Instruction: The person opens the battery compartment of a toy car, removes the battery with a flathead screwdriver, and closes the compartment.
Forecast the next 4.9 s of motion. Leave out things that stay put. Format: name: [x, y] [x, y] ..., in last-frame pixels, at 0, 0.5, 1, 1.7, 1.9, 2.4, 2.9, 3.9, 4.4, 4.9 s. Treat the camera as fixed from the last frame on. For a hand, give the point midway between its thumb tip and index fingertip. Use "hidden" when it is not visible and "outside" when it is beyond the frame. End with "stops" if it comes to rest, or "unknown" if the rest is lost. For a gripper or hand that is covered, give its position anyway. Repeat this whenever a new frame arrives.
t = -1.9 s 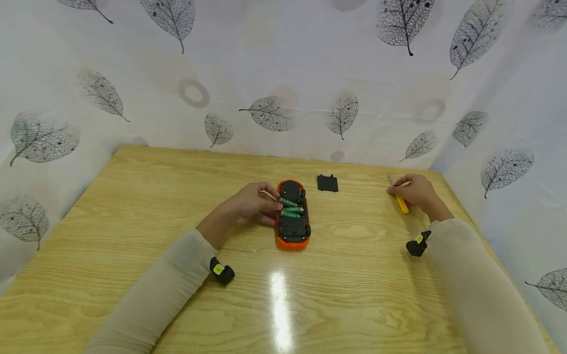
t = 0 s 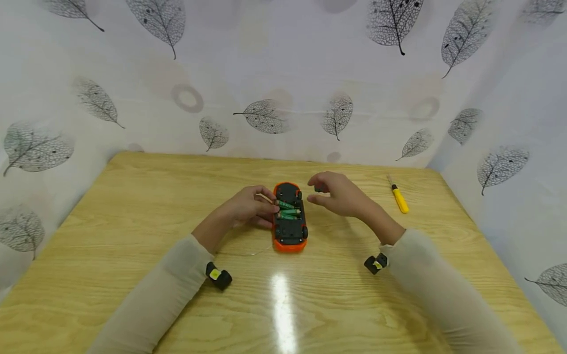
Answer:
green AA battery: [285, 205] [285, 205] [283, 204] [283, 204] [283, 205] [283, 204] [283, 197] [315, 190] [329, 193] [328, 195]
right hand: [308, 192] [289, 198] [282, 205] [280, 205] [280, 205] [279, 206] [282, 198] [316, 192] [330, 194] [328, 196]

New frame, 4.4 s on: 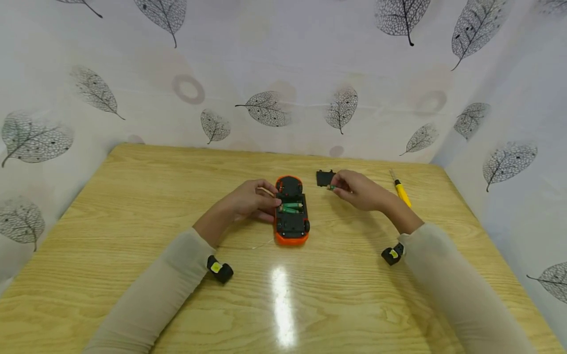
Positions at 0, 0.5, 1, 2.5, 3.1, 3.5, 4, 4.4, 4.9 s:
right hand: [333, 190] [331, 191] [327, 190] [312, 193] [300, 205] [296, 208] [294, 207] [291, 204] [296, 201]

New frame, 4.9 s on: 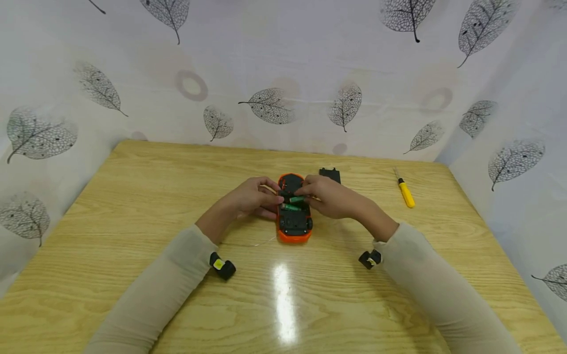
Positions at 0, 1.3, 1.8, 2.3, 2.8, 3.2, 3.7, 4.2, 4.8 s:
green AA battery: [298, 199] [336, 195] stops
right hand: [299, 199] [337, 195] [335, 197] [335, 196] [337, 195] [335, 192] [318, 193] [303, 201] [292, 206]

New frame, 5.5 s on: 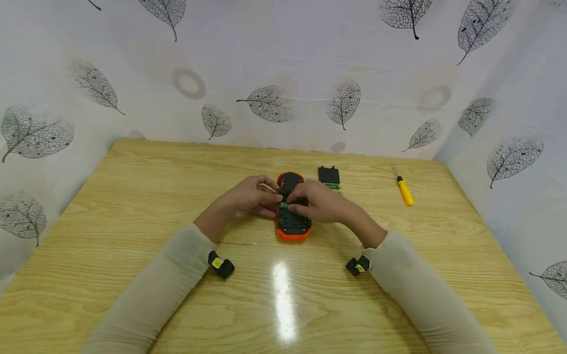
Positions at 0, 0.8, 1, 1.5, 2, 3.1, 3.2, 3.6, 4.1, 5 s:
green AA battery: [288, 206] [288, 203] [290, 200] [308, 197] [327, 199] [334, 204] stops
right hand: [286, 208] [287, 207] [290, 204] [307, 201] [326, 204] [334, 207] [333, 208] [333, 207] [334, 201] [333, 168]

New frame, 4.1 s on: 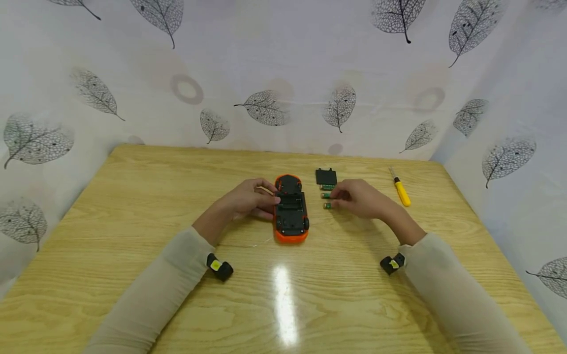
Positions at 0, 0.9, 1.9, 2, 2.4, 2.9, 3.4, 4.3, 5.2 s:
black battery cover: [326, 177] [326, 177] [330, 173] [331, 173] [331, 172] [330, 170] [318, 178] [293, 197] [291, 200]
right hand: [331, 203] [330, 170] [331, 169] [331, 169] [336, 166] [335, 164] [321, 171] [297, 189] [294, 192]

